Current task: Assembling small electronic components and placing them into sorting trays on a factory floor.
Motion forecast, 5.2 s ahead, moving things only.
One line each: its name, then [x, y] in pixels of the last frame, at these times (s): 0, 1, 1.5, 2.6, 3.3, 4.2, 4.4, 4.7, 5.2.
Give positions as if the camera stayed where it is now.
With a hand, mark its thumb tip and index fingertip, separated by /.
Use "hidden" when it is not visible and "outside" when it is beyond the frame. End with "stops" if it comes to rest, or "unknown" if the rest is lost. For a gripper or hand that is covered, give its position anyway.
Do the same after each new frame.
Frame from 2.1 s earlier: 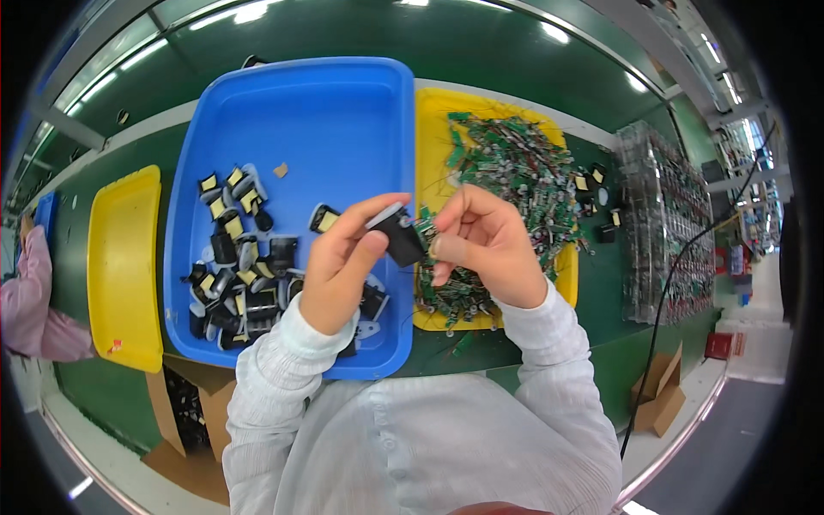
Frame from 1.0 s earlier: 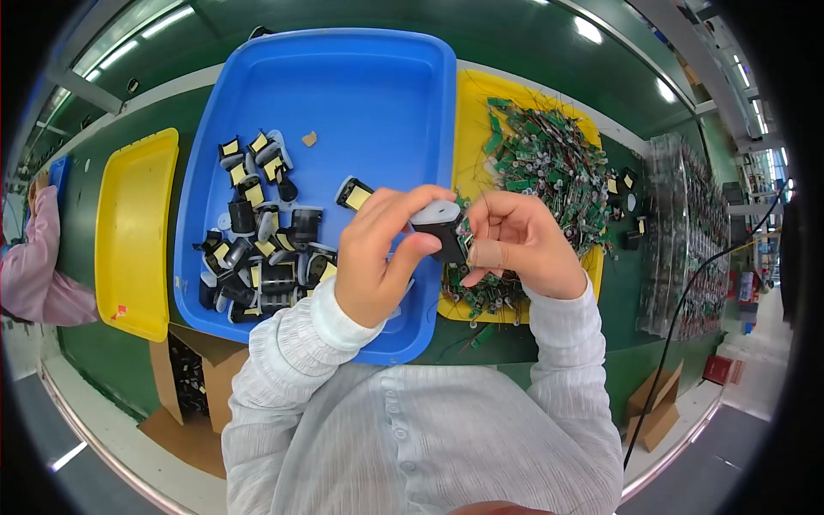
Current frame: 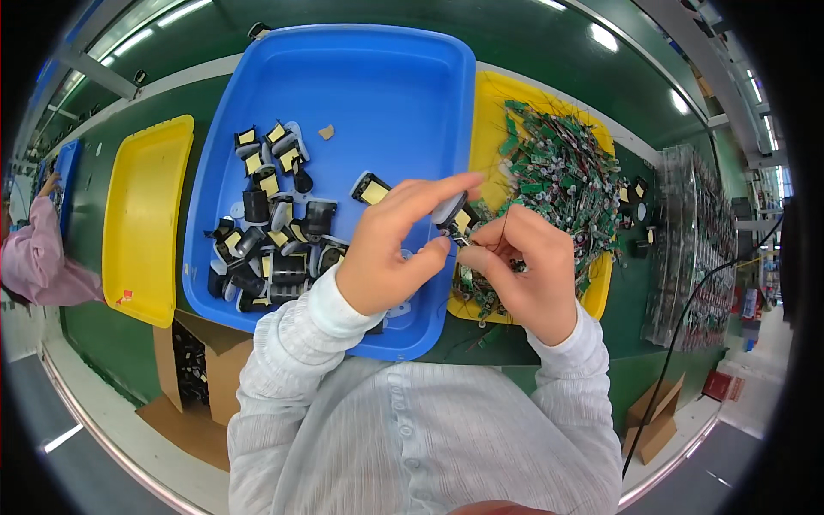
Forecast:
black plastic housing with grey cap: [455, 215] [526, 51] [340, 21] stops
black plastic housing with grey cap: [291, 158] [257, 182] [343, 145] [462, 205] [461, 200] [462, 200] [470, 196] [457, 195] [454, 204]
small green circuit board with wires: hidden hidden hidden [500, 217] [484, 230] [477, 241] [478, 242] [465, 235] [460, 236]
left hand: [441, 243]/[473, 178] [328, 195]/[307, 180] [366, 172]/[351, 157] [461, 232]/[456, 205] [459, 247]/[455, 213] [437, 255]/[456, 228] [461, 250]/[460, 216] [445, 229]/[454, 207] [444, 230]/[445, 204]
right hand: [469, 254]/[486, 248] [529, 57]/[530, 53] [557, 114]/[555, 99] [520, 215]/[528, 193] [485, 237]/[485, 235] [480, 241]/[483, 242] [474, 241]/[473, 231] [469, 245]/[464, 225] [463, 255]/[463, 228]

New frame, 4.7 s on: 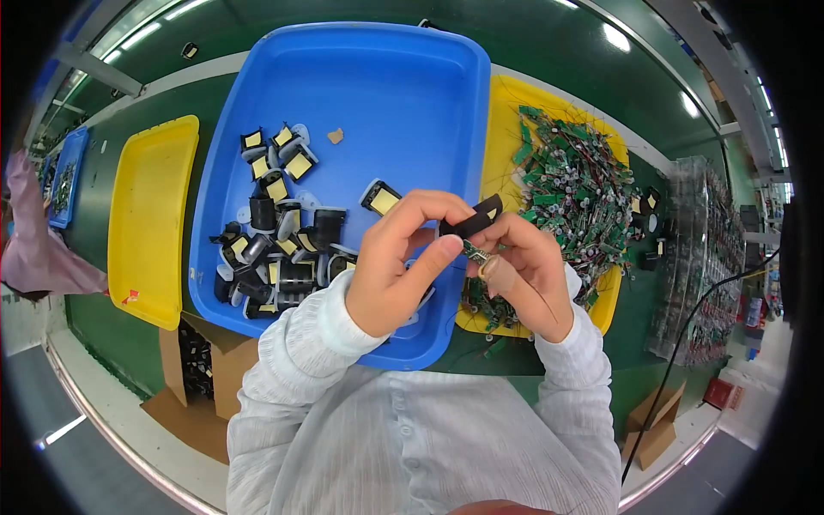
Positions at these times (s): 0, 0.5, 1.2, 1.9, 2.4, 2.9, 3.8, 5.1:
black plastic housing with grey cap: [471, 221] [468, 227] [467, 250] [470, 262] [470, 240] [460, 244] [531, 55] [483, 43]
black plastic housing with grey cap: [382, 200] [382, 200] [382, 200] [382, 200] [382, 200] [382, 200] [401, 195] [429, 195]
small green circuit board with wires: [476, 254] [471, 253] [494, 240] [488, 265] [476, 263] [480, 262] hidden hidden
left hand: [457, 247]/[466, 225] [455, 247]/[457, 221] [454, 248]/[465, 220] [466, 269]/[469, 229] [469, 268]/[483, 194] [470, 269]/[478, 207] [409, 219]/[400, 201] [445, 221]/[421, 198]
right hand: [480, 264]/[476, 243] [474, 272]/[475, 245] [504, 261]/[507, 240] [499, 280]/[504, 260] [474, 272]/[490, 267] [487, 276]/[490, 263] [549, 66]/[542, 57] [531, 144]/[537, 140]

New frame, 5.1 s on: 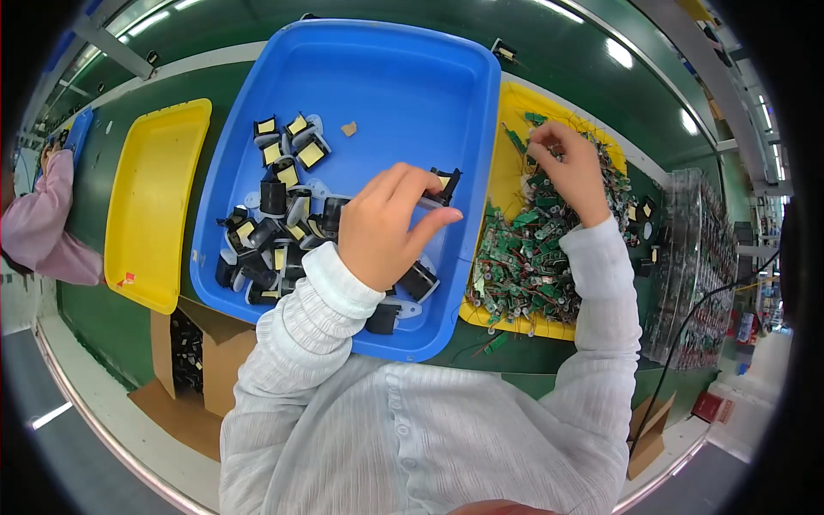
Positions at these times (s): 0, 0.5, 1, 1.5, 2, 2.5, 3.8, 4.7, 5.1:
black plastic housing with grey cap: [442, 187] [445, 184] [480, 204] [477, 195] [482, 200] [484, 213] [486, 185] [484, 201] [494, 209]
small green circuit board with wires: [530, 149] [522, 182] [495, 227] [488, 233] [484, 246] [491, 256] [480, 246] [501, 237] [502, 233]
left hand: [455, 213]/[433, 191] [452, 211]/[438, 190] [478, 250]/[471, 213] [473, 250]/[469, 213] [473, 263]/[473, 230] [474, 270]/[479, 239] [456, 233]/[466, 213] [458, 232]/[465, 201] [465, 240]/[470, 206]
right hand: [535, 148]/[541, 145] [526, 177]/[513, 171] [490, 229]/[494, 219] [489, 236]/[500, 227] [486, 253]/[498, 245] [487, 261]/[504, 255] [473, 256]/[480, 235] [509, 254]/[512, 228] [512, 247]/[515, 237]

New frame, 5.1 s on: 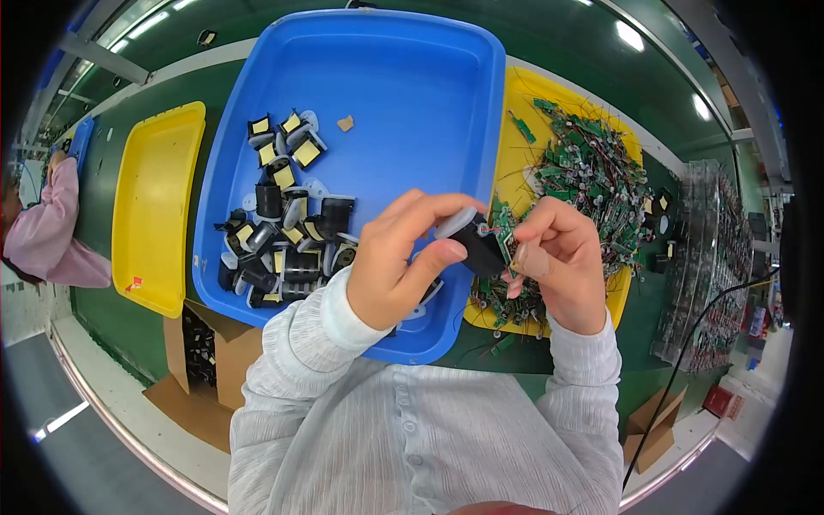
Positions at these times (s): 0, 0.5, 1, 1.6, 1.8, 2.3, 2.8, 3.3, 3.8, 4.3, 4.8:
black plastic housing with grey cap: [475, 242] [465, 247] [473, 220] [565, 318] [644, 311] [558, 35] [644, 62] stops
black plastic housing with grey cap: hidden hidden hidden hidden hidden hidden hidden hidden [448, 190] [468, 189] [476, 186]
small green circuit board with wires: [505, 237] [491, 254] [479, 239] [469, 244] [476, 232] hidden hidden hidden hidden hidden hidden
left hand: [464, 245]/[471, 207] [470, 257]/[466, 211] [467, 246]/[475, 166] [464, 253]/[473, 197] [448, 248]/[447, 179] [300, 248]/[263, 202] [351, 239]/[358, 184] [421, 186]/[434, 180] [446, 204]/[454, 161] [468, 223]/[462, 185] [471, 211]/[468, 187]
right hand: [515, 253]/[519, 241] [497, 269]/[503, 259] [485, 250]/[501, 242] [482, 255]/[482, 232] [492, 242]/[495, 224] [538, 51]/[534, 48] [490, 147]/[498, 126] [486, 222]/[494, 208] [531, 177]/[522, 160] [566, 183]/[561, 169] [568, 165]/[574, 150]

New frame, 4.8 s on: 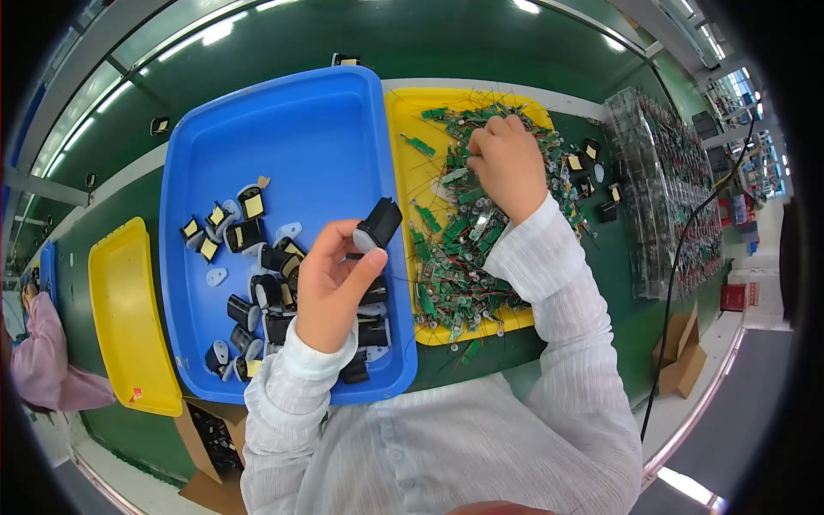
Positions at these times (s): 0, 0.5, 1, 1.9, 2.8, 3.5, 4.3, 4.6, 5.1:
black plastic housing with grey cap: [379, 225] [374, 223] [389, 229] [401, 241] [395, 243] [396, 238] [380, 249] [382, 251] [396, 261]
small green circuit board with wires: hidden [478, 144] [420, 248] [412, 256] [412, 272] [410, 266] [398, 269] [410, 276] [416, 258]
left hand: [379, 251]/[374, 228] [381, 252]/[369, 224] [396, 263]/[382, 226] [407, 278]/[390, 238] [399, 287]/[393, 266] [386, 277]/[387, 243] [380, 274]/[374, 245] [387, 277]/[355, 223] [384, 270]/[391, 226]
right hand: [478, 161]/[477, 145] [480, 143]/[485, 136] [434, 245]/[441, 231] [417, 261]/[417, 256] [416, 276]/[423, 275] [411, 283]/[418, 275] [411, 280]/[410, 258] [428, 291]/[420, 273] [428, 271]/[431, 255]

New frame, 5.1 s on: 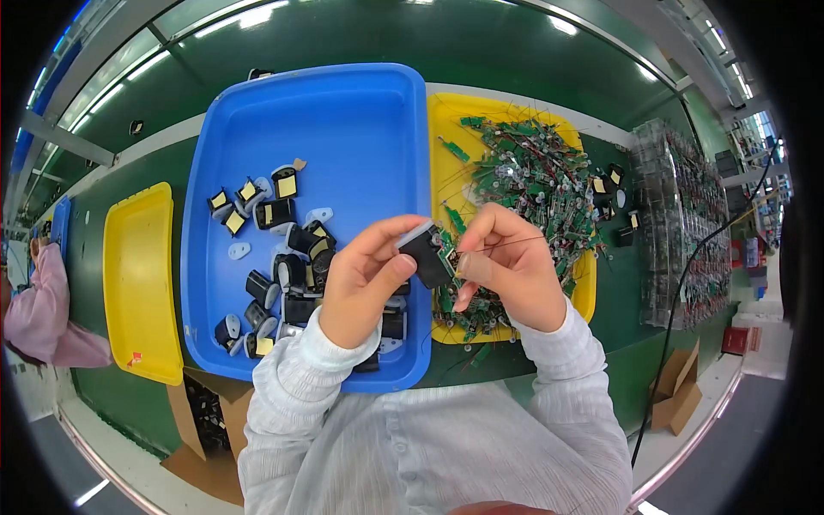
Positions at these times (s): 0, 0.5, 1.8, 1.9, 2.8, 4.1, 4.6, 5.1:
black plastic housing with grey cap: [427, 254] [424, 253] [415, 254] [417, 249] [470, 66] [398, 75] stops
black plastic housing with grey cap: hidden hidden hidden hidden hidden [351, 208] [365, 209] [427, 223]
small green circuit board with wires: [449, 252] [453, 254] [434, 276] [439, 275] hidden hidden hidden hidden
small green circuit board with wires: hidden hidden hidden hidden hidden [454, 210] [445, 219] [456, 251]
left hand: [417, 260]/[426, 220] [413, 261]/[417, 216] [412, 279]/[434, 220] [429, 280]/[441, 219] [322, 180]/[300, 187] [342, 207]/[338, 202] [362, 239]/[377, 197] [413, 248]/[421, 220]
right hand: [459, 266]/[463, 251] [462, 263]/[469, 251] [446, 289]/[454, 276] [451, 284]/[460, 270] [480, 72]/[479, 63] [464, 211]/[453, 210] [457, 220]/[451, 214] [461, 248]/[454, 245]

